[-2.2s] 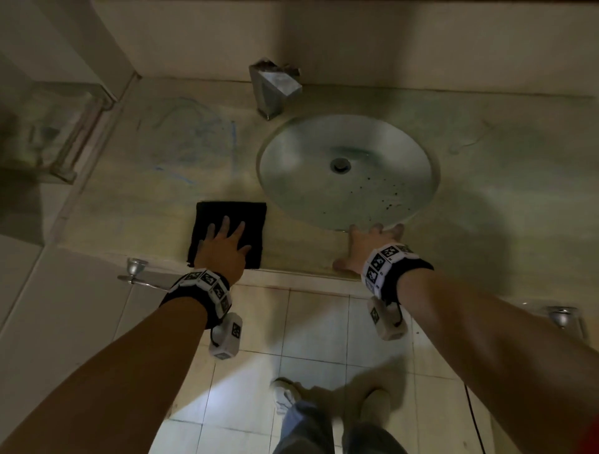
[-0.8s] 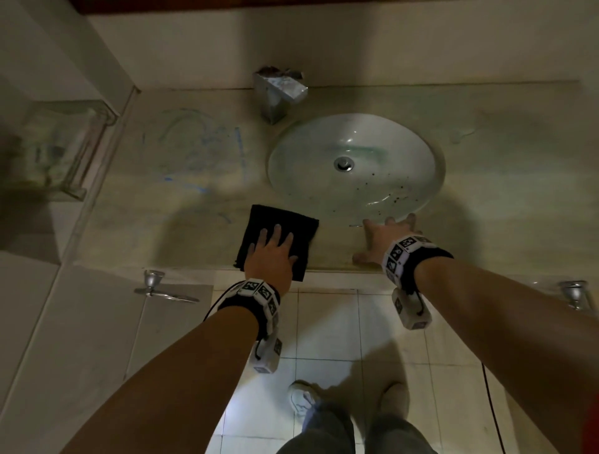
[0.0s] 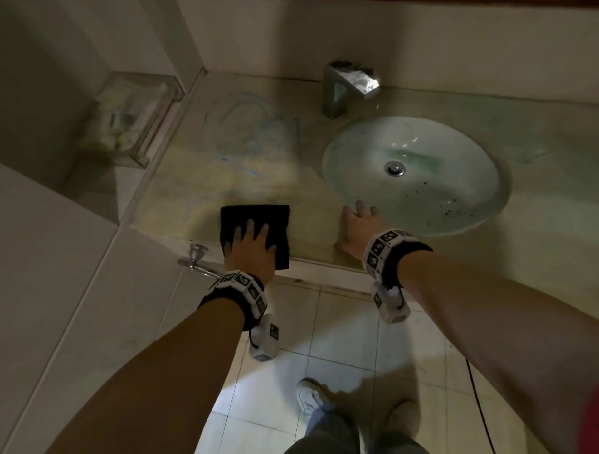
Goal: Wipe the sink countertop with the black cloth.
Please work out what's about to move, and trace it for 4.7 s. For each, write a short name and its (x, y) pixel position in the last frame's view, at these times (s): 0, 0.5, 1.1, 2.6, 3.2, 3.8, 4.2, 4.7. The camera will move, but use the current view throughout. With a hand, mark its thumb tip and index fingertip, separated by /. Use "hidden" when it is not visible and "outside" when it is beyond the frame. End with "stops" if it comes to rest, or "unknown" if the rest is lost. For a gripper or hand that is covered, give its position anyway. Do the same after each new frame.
black cloth: (255, 235) (251, 217) (297, 188) (229, 203) (237, 222) (234, 222) (202, 212) (176, 190)
left hand: (272, 243)/(263, 221) (272, 224)/(264, 202) (315, 199)/(313, 178) (248, 213)/(240, 194) (255, 232)/(248, 210) (246, 229)/(233, 206) (217, 219)/(204, 197) (190, 196)/(177, 177)
right hand: (336, 246)/(346, 208) (324, 250)/(331, 198) (325, 250)/(330, 193) (322, 251)/(333, 200) (328, 248)/(329, 197) (284, 208)/(303, 160) stops

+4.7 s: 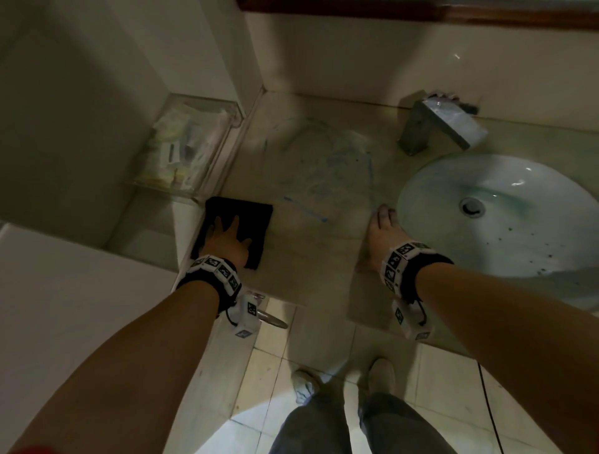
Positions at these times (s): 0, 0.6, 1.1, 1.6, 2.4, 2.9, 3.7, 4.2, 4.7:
black cloth: (234, 231) (255, 239) (297, 261) (250, 249) (245, 242) (244, 236) (235, 230) (238, 226) (255, 200)
left hand: (249, 239)/(234, 215) (271, 246)/(258, 223) (313, 271)/(301, 244) (264, 259)/(249, 234) (244, 245)/(235, 234) (223, 242)/(222, 232) (248, 233)/(233, 212) (251, 230)/(231, 206) (270, 205)/(253, 181)

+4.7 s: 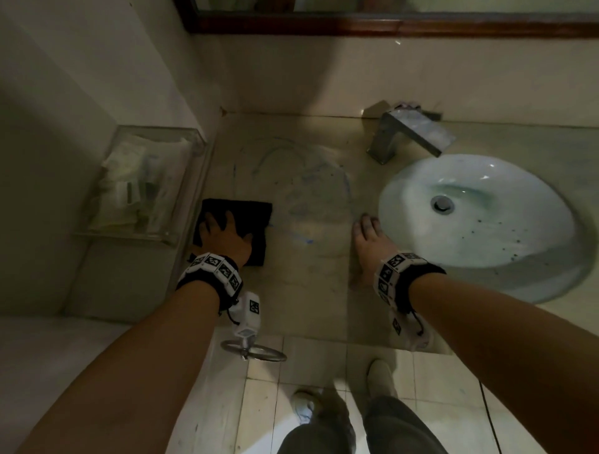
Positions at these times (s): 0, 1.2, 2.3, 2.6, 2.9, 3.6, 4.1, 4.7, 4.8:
black cloth: (233, 230) (317, 244) (372, 249) (329, 260) (283, 255) (252, 238) (233, 212) (237, 183) (243, 176)
left hand: (250, 233)/(227, 210) (337, 255)/(323, 227) (292, 272)/(284, 245) (266, 279)/(232, 254) (240, 278)/(231, 254) (218, 264)/(207, 256) (222, 250)/(199, 240) (225, 246)/(210, 231) (231, 237)/(215, 220)
right hand: (353, 285)/(359, 218) (382, 264)/(380, 225) (373, 271)/(367, 240) (328, 284)/(316, 256) (279, 279)/(269, 250) (244, 260)/(221, 244) (224, 233)/(203, 218) (224, 202)/(209, 185) (229, 193)/(216, 176)

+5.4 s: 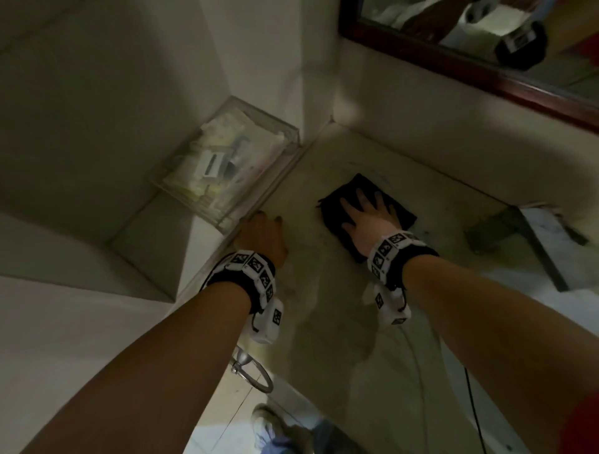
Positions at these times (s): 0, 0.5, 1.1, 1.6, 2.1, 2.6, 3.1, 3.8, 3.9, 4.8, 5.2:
black cloth: (365, 215) (368, 235) (324, 190) (339, 172) (391, 204) (404, 230) (381, 182) (343, 153) (338, 160) (349, 170) (397, 190)
left hand: (286, 251)/(277, 221) (286, 250)/(277, 224) (294, 225)/(288, 211) (302, 226)/(291, 199) (308, 228)/(290, 200) (308, 227)/(290, 204) (307, 227)/(290, 206) (306, 226)/(291, 196) (306, 226)/(292, 198) (306, 227)/(291, 203) (306, 227)/(290, 204)
right hand: (342, 222)/(341, 197) (347, 240)/(341, 216) (307, 201)/(300, 178) (319, 181)/(318, 159) (366, 207)/(372, 183) (379, 233)/(385, 207) (359, 188)/(359, 165) (322, 164)/(320, 144) (318, 170)/(313, 150) (329, 179)/(327, 159) (371, 194)/(376, 172)

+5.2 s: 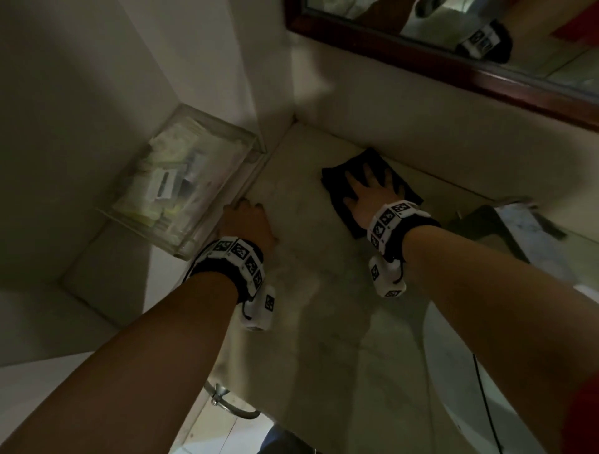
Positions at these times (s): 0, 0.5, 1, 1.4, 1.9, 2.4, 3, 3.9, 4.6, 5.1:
black cloth: (370, 191) (401, 221) (402, 275) (427, 310) (329, 232) (297, 236) (300, 257) (400, 303) (404, 286) (338, 293)
left hand: (277, 241)/(259, 216) (289, 260)/(280, 222) (285, 261)/(277, 222) (283, 256)/(277, 224) (270, 250)/(271, 223) (245, 248)/(244, 239) (248, 251)/(243, 234) (278, 272)/(268, 243) (278, 275)/(266, 248) (276, 276)/(268, 249)
right hand: (343, 198)/(346, 174) (376, 225)/(385, 198) (382, 280)/(380, 250) (440, 308)/(434, 290) (336, 235)/(331, 216) (276, 240)/(284, 213) (274, 269)/(277, 240) (390, 317)/(393, 289) (419, 289)/(421, 268) (319, 307)/(323, 274)

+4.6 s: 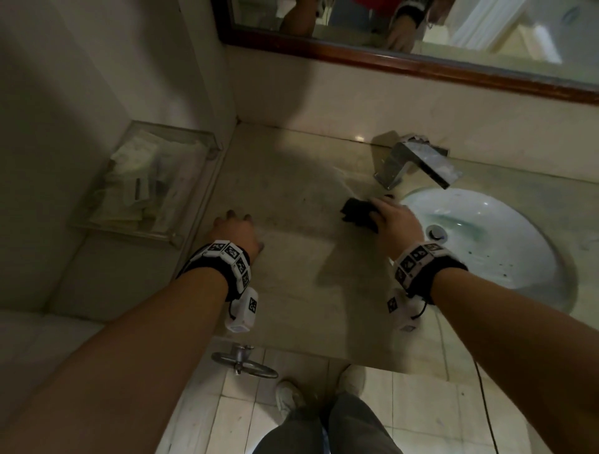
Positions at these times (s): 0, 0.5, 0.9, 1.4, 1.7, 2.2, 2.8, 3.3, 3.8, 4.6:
black cloth: (362, 213) (316, 239) (272, 231) (257, 192) (267, 189) (320, 213) (364, 249) (421, 248) (367, 298) (292, 285)
left hand: (262, 244)/(245, 227) (261, 244)/(248, 227) (227, 228)/(226, 221) (221, 230)/(216, 222) (220, 227)/(215, 220) (232, 229)/(225, 218) (317, 288)/(302, 259) (325, 302)/(312, 262) (305, 293)/(290, 262) (245, 281)/(244, 280)
right hand: (372, 210)/(369, 198) (305, 254)/(300, 229) (257, 249)/(250, 225) (236, 210)/(236, 190) (250, 206)/(253, 184) (305, 227)/(307, 205) (358, 261)/(352, 240) (432, 249)/(424, 240) (362, 303)/(351, 280) (268, 310)/(263, 276)

